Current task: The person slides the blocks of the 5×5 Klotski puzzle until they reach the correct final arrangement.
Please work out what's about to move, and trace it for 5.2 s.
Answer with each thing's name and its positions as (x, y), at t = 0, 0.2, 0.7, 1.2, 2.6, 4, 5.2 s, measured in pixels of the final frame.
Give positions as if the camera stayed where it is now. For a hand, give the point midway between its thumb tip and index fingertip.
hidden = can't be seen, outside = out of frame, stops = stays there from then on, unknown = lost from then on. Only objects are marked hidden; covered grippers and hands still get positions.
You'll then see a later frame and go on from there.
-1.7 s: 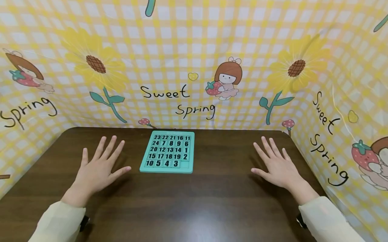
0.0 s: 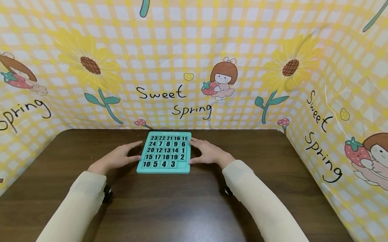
teal sliding number puzzle: (165, 152) (165, 152) (165, 152) (170, 154) (185, 169) (196, 185) (197, 184)
left hand: (137, 149) (139, 150) (140, 152) (144, 156) (156, 173) (164, 189) (198, 214)

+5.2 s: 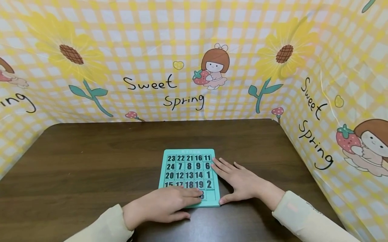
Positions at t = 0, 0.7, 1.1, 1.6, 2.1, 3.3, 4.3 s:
left hand: (190, 206) (198, 205) (185, 207) (186, 208) (186, 206) (179, 209) (157, 209)

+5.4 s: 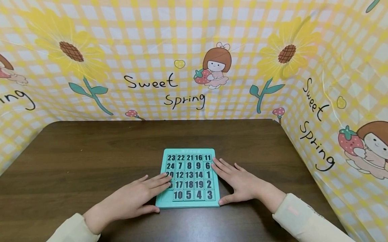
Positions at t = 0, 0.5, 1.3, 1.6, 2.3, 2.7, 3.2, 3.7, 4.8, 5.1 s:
left hand: (162, 195) (160, 195) (160, 195) (160, 192) (159, 197) (159, 188) (161, 188) (159, 197) (163, 179) (162, 185)

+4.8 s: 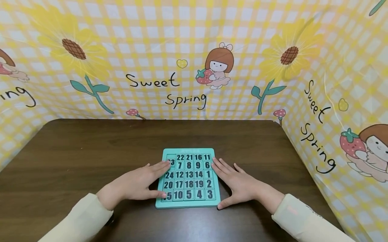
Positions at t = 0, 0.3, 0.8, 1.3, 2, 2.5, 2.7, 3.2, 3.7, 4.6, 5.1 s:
left hand: (164, 179) (162, 185) (170, 176) (174, 174) (168, 175) (184, 175) unknown

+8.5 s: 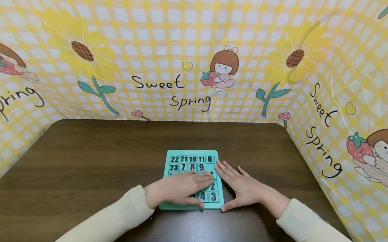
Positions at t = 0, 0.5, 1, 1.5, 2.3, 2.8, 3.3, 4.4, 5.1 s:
left hand: (203, 192) (202, 185) (201, 199) (201, 202) (200, 194) (204, 209) (203, 199) (190, 209) (200, 209)

